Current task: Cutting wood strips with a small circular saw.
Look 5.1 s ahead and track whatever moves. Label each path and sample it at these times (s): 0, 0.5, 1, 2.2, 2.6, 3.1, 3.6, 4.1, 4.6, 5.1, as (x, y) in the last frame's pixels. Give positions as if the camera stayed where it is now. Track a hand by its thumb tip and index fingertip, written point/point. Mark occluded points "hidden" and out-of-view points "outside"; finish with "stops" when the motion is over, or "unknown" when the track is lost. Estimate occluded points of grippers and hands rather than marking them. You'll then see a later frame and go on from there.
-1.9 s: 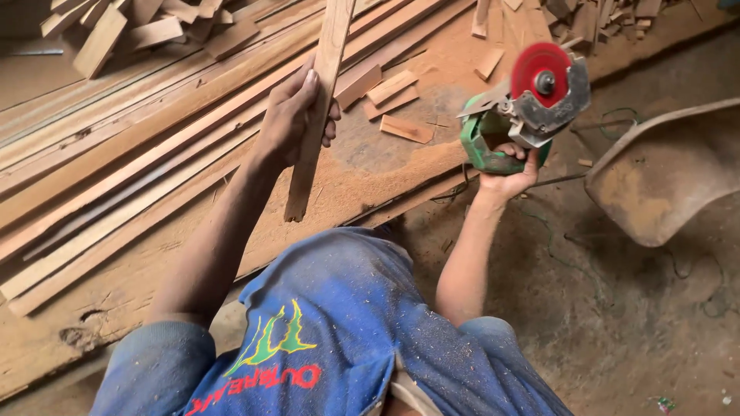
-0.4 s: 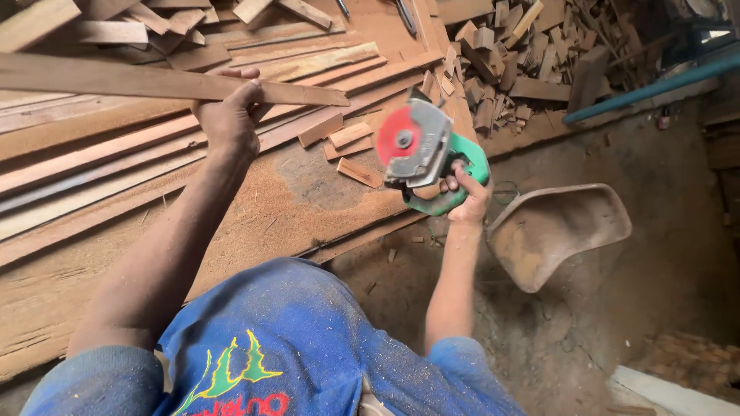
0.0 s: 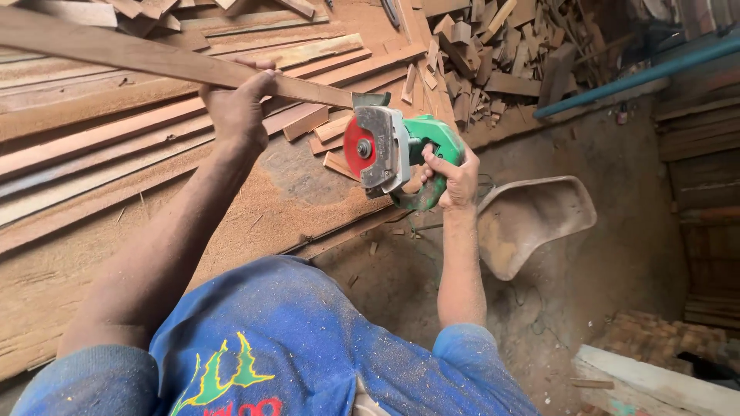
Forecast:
green circular saw with red blade: (397, 153) (397, 148) (392, 143) (428, 172) (418, 176) (435, 182) (432, 182) stops
long flat wood strip: (168, 61) (174, 48) (166, 79) (175, 166) (236, 180) (348, 196) (369, 189) (384, 184) (388, 184) (394, 183)
left hand: (268, 71)/(254, 63) (284, 76)/(274, 65) (275, 107)/(268, 101) (147, 198)/(143, 183) (232, 189)/(240, 181) (370, 183)/(372, 166) (420, 148)/(394, 177) (440, 146)/(414, 158) (436, 151)/(412, 160) (425, 160)/(408, 162)
right hand: (427, 154)/(432, 134) (427, 149)/(433, 141) (426, 145)/(432, 136) (438, 207)/(436, 198) (432, 207)/(428, 202) (446, 213)/(440, 206) (443, 210)/(436, 205) (439, 208)/(432, 206) stops

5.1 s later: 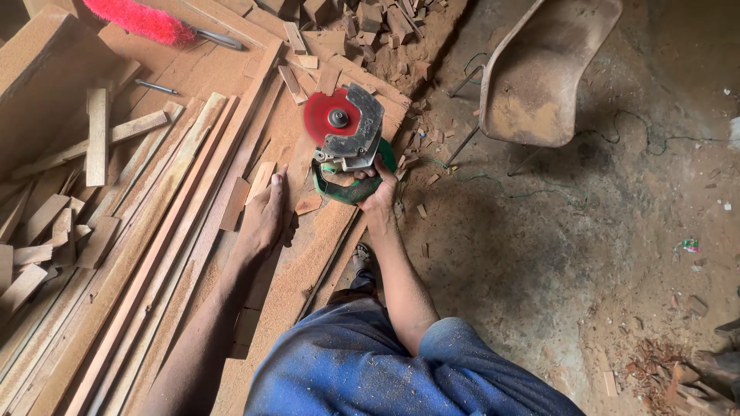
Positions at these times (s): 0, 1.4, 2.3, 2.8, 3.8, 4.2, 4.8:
long flat wood strip: (286, 208) (213, 268) (218, 259) (280, 223) (281, 221) (282, 220) (288, 215)
left hand: (277, 175)/(291, 171) (184, 298)/(194, 328) (196, 265)/(222, 268) (267, 169)/(291, 169) (278, 161)/(299, 193) (277, 171)/(294, 187) (278, 186)/(289, 181)

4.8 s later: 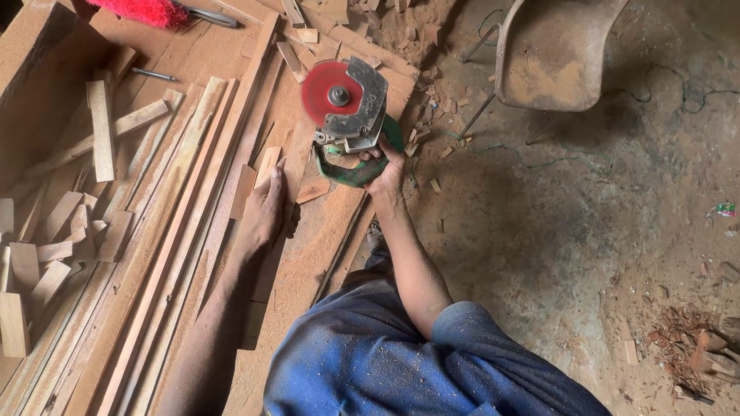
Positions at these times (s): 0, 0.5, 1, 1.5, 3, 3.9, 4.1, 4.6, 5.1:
green circular saw with red blade: (350, 120) (351, 119) (349, 113) (353, 93) (268, 181) (261, 165) (269, 138) (343, 69) (338, 101)
long flat wood strip: (289, 196) (287, 200) (274, 209) (191, 275) (180, 263) (160, 336) (196, 273) (245, 297) (258, 265)
left hand: (275, 167)/(289, 161) (272, 179)/(283, 173) (255, 222)/(264, 206) (183, 331)/(206, 323) (171, 277)/(173, 267) (222, 283)/(227, 272) (204, 295)/(200, 278) (267, 335)/(250, 315) (258, 301)/(256, 279)
right hand: (382, 135)/(381, 138) (382, 135)/(383, 136) (380, 129)/(379, 131) (382, 113)/(380, 111) (280, 162)/(266, 137) (273, 145)/(267, 125) (287, 113)/(286, 100) (387, 76)/(379, 79) (377, 114)/(373, 111)

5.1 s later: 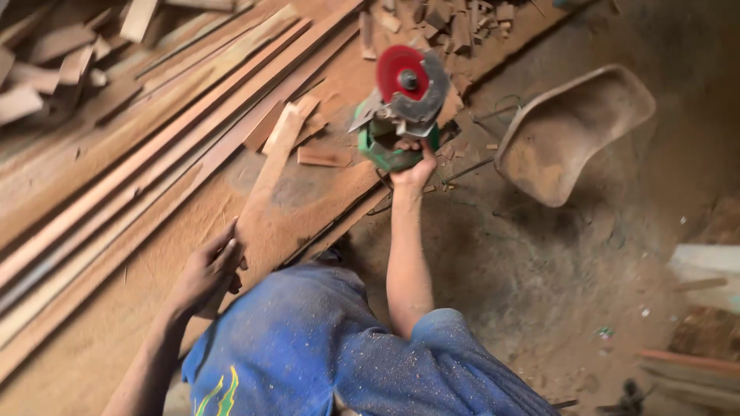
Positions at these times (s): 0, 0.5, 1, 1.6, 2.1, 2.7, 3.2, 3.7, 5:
green circular saw with red blade: (401, 109) (398, 115) stops
long flat wood strip: (257, 208) (346, 127) (362, 119) (358, 123) (355, 133) (346, 143) (329, 150) (373, 113) (368, 112)
left hand: (240, 242)/(243, 221) (337, 119)/(337, 153) (356, 122)/(354, 118) (341, 136)/(334, 157) (337, 155)/(333, 134) (321, 172)/(318, 150) (286, 177)/(293, 187) (351, 117)/(343, 150) (350, 117)/(338, 151)
right hand: (427, 138)/(424, 134) (423, 143)/(414, 141) (419, 144)/(416, 142) (417, 145)/(416, 150) (418, 147)/(416, 147) (417, 149)/(413, 149) (418, 150)/(412, 149) (414, 153)/(411, 152) (410, 147)/(409, 146)

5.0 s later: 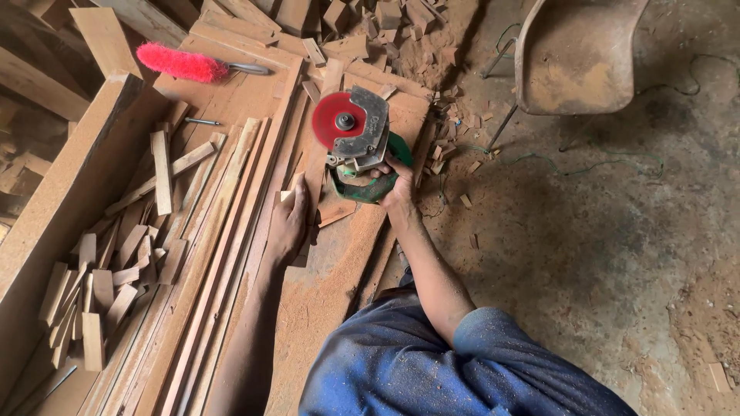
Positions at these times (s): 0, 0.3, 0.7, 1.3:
long flat wood strip: (314, 165) (314, 171) (311, 179) (311, 185)
left hand: (299, 182)/(318, 207) (301, 195)/(307, 185) (300, 205)/(300, 191) (301, 221)/(295, 204)

